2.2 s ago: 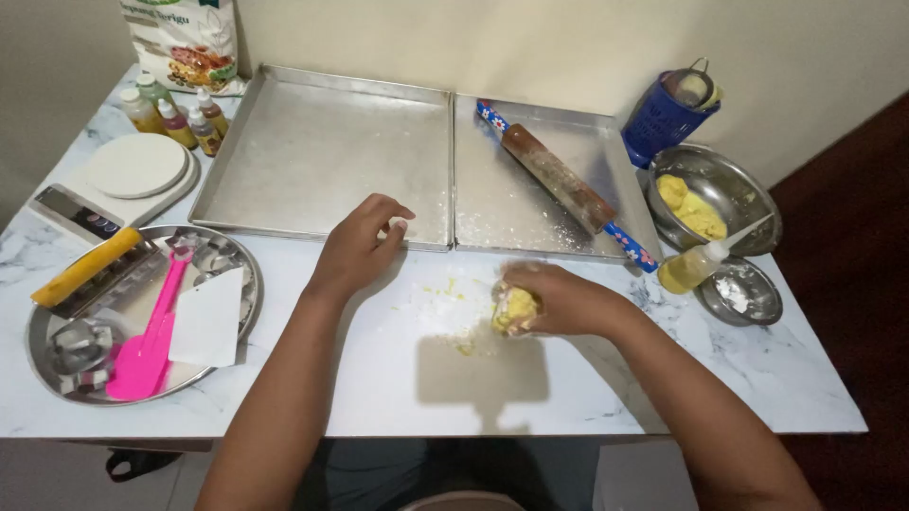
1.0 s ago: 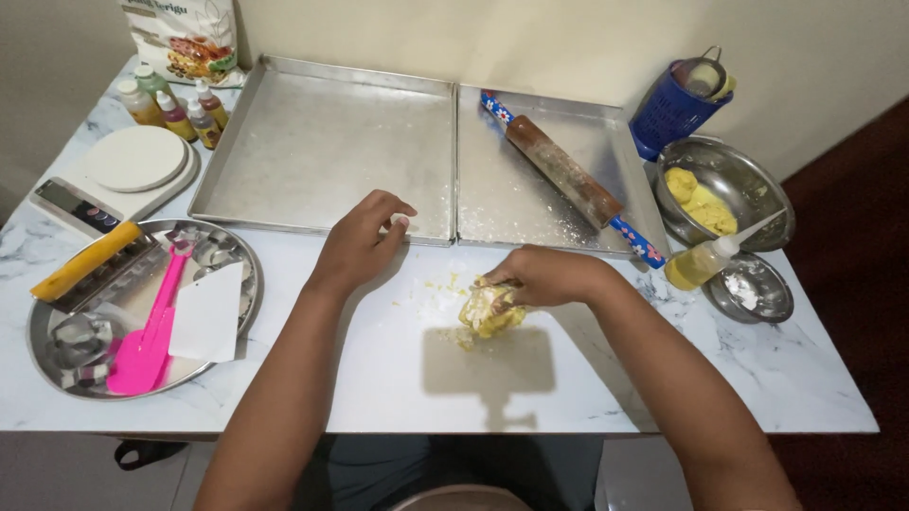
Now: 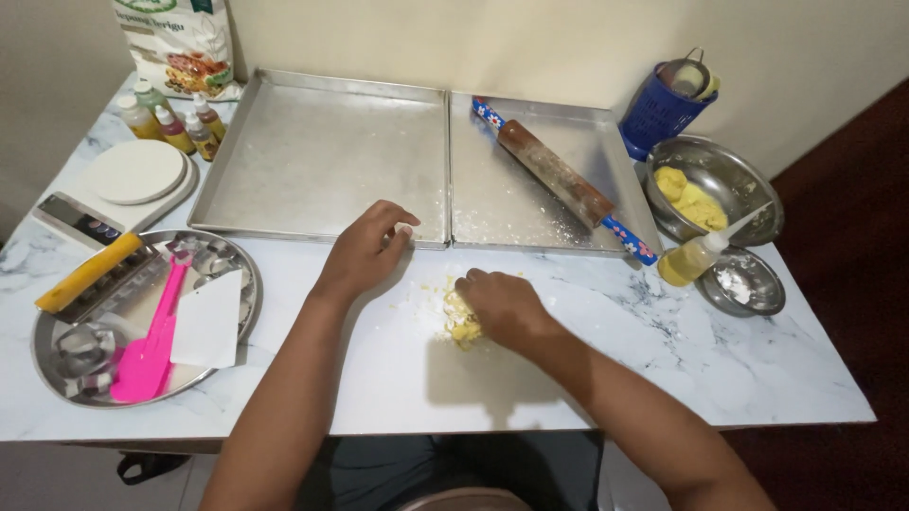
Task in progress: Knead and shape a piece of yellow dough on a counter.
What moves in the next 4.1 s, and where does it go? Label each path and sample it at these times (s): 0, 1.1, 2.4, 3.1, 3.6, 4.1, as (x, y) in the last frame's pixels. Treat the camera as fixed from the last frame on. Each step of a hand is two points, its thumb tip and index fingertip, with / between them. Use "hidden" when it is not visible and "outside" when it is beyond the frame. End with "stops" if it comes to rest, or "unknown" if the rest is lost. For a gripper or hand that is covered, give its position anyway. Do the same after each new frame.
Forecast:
small lump of yellow dough: (463, 318) (518, 320) (477, 317) (507, 300) (464, 318) (453, 322)
right hand: (484, 302)/(470, 291) (540, 314)/(512, 303) (482, 345)/(468, 301) (512, 307)/(500, 272) (478, 323)/(462, 301) (480, 312)/(450, 306)

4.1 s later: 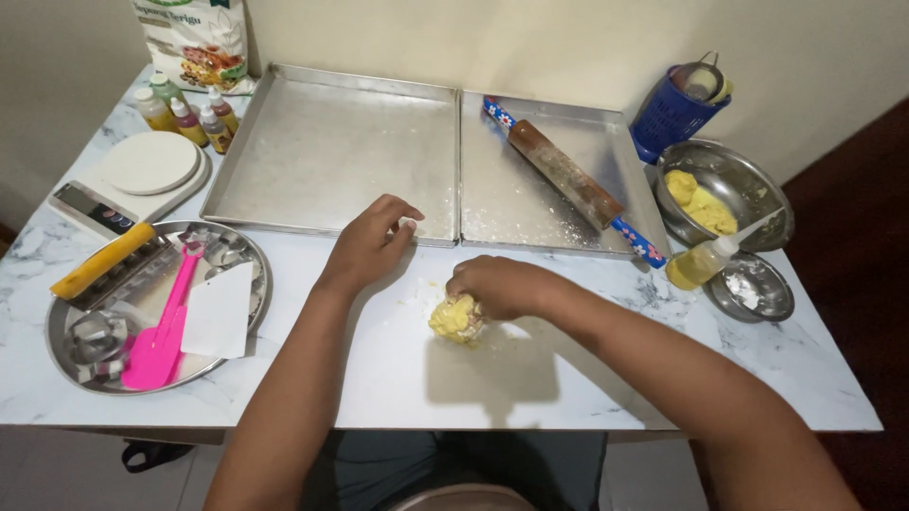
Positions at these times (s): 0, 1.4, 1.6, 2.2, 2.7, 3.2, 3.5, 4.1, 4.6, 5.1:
right hand: (484, 309)/(455, 302) (466, 308)/(447, 284) (465, 315)/(448, 289) (455, 307)/(448, 288) (452, 283)/(451, 278) (450, 289)/(460, 270) (472, 273)/(458, 268) (472, 263)/(466, 261) (479, 277)/(479, 251) (486, 272)/(490, 250)

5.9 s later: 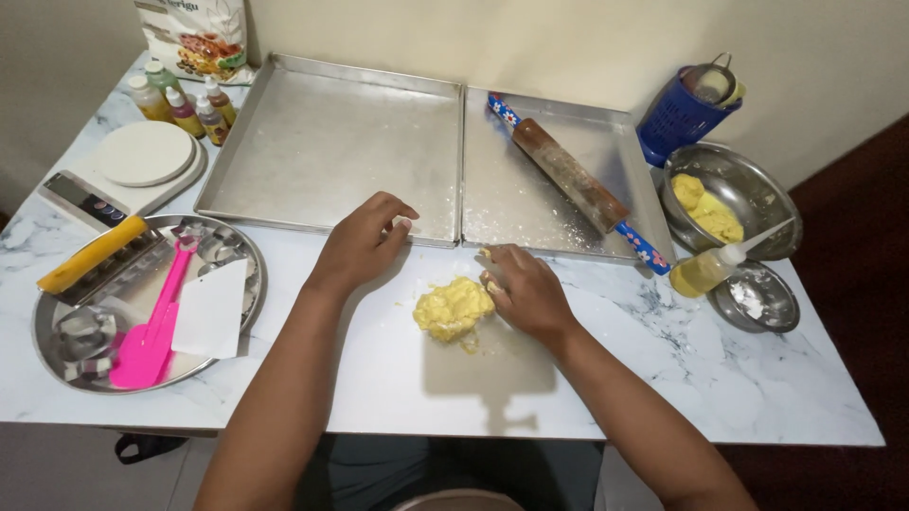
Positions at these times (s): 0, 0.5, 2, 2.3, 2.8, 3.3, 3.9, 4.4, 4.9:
right hand: (489, 282)/(490, 249) (495, 281)/(499, 252) (488, 281)/(464, 261) (490, 282)/(466, 260) (498, 293)/(474, 252) (499, 301)/(470, 253) (501, 301)/(466, 260) (491, 288)/(449, 260) (508, 301)/(467, 263)

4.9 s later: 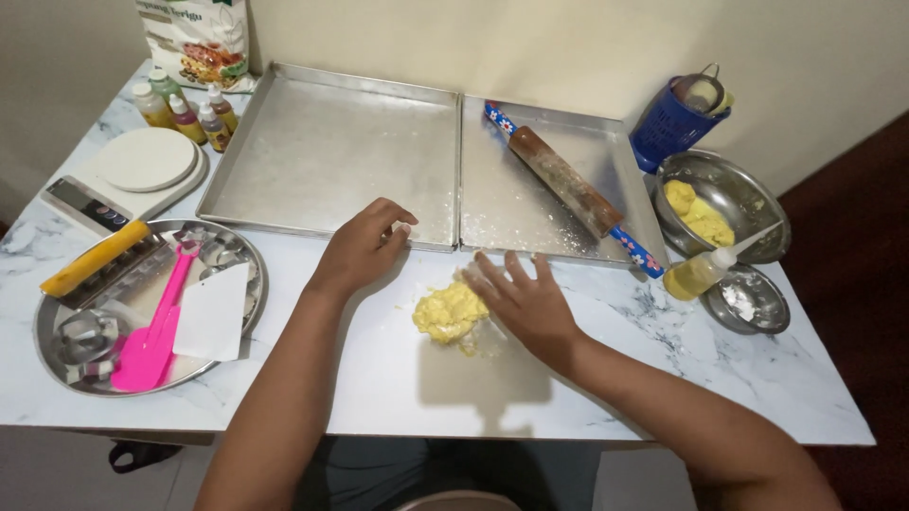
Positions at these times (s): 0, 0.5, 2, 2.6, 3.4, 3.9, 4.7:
right hand: (506, 303)/(465, 266) (503, 303)/(461, 274) (511, 297)/(473, 277) (522, 282)/(480, 273) (517, 292)/(480, 278) (515, 291)/(488, 287) (449, 357)/(415, 312)

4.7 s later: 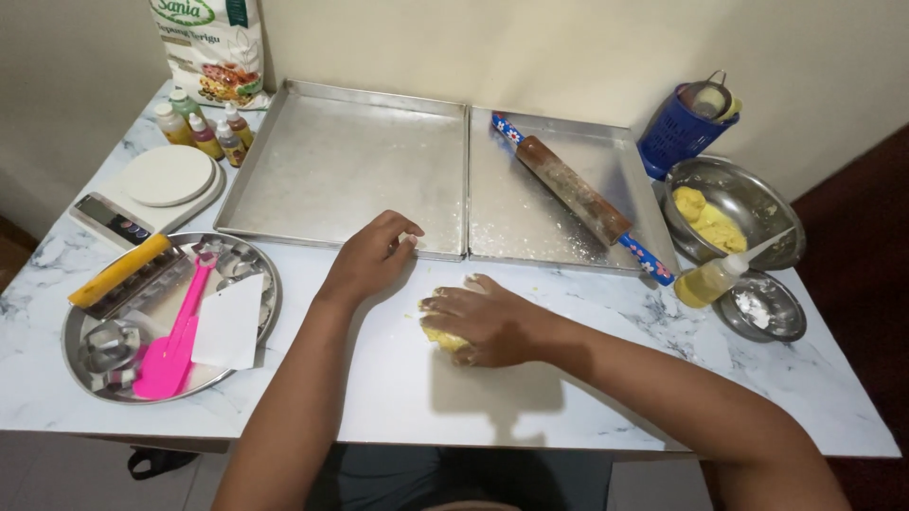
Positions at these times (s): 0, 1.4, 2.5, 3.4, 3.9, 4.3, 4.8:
small lump of yellow dough: (446, 326) (495, 295) (504, 305) (470, 287) (473, 290) (463, 284) (522, 276)
right hand: (457, 363)/(423, 319) (502, 313)/(489, 285) (533, 330)/(472, 277) (488, 297)/(461, 264) (488, 293)/(482, 244) (467, 313)/(453, 265) (518, 289)/(528, 250)

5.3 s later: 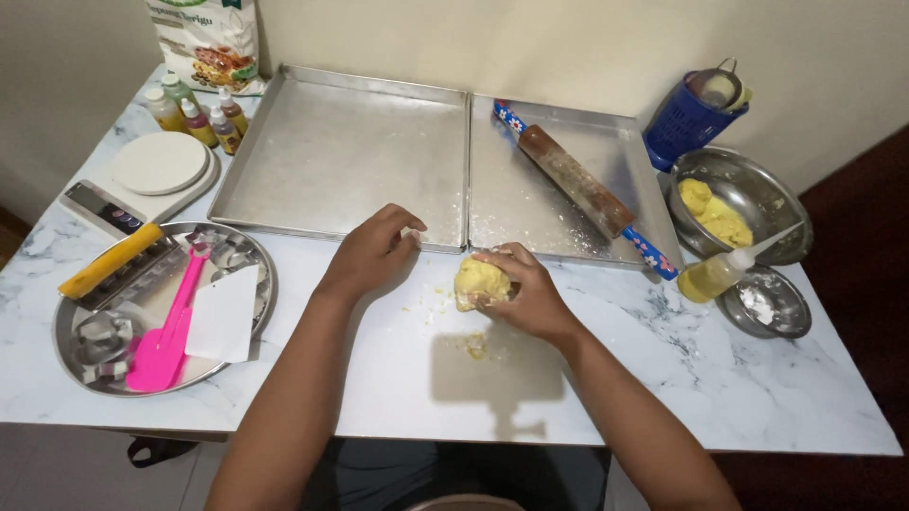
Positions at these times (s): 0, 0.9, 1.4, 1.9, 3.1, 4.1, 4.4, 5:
small lump of yellow dough: (481, 282) (448, 307) (449, 316) (442, 314) (440, 309) (424, 317) (424, 326) (488, 316)
left hand: (418, 236)/(422, 231) (413, 233)/(418, 229) (414, 233)/(418, 229) (413, 231)/(418, 227) stops
right hand: (476, 307)/(472, 258) (453, 330)/(438, 285) (471, 318)/(437, 294) (454, 292)/(426, 289) (452, 313)/(426, 282) (443, 308)/(410, 284) (437, 331)/(421, 313) (492, 339)/(472, 306)

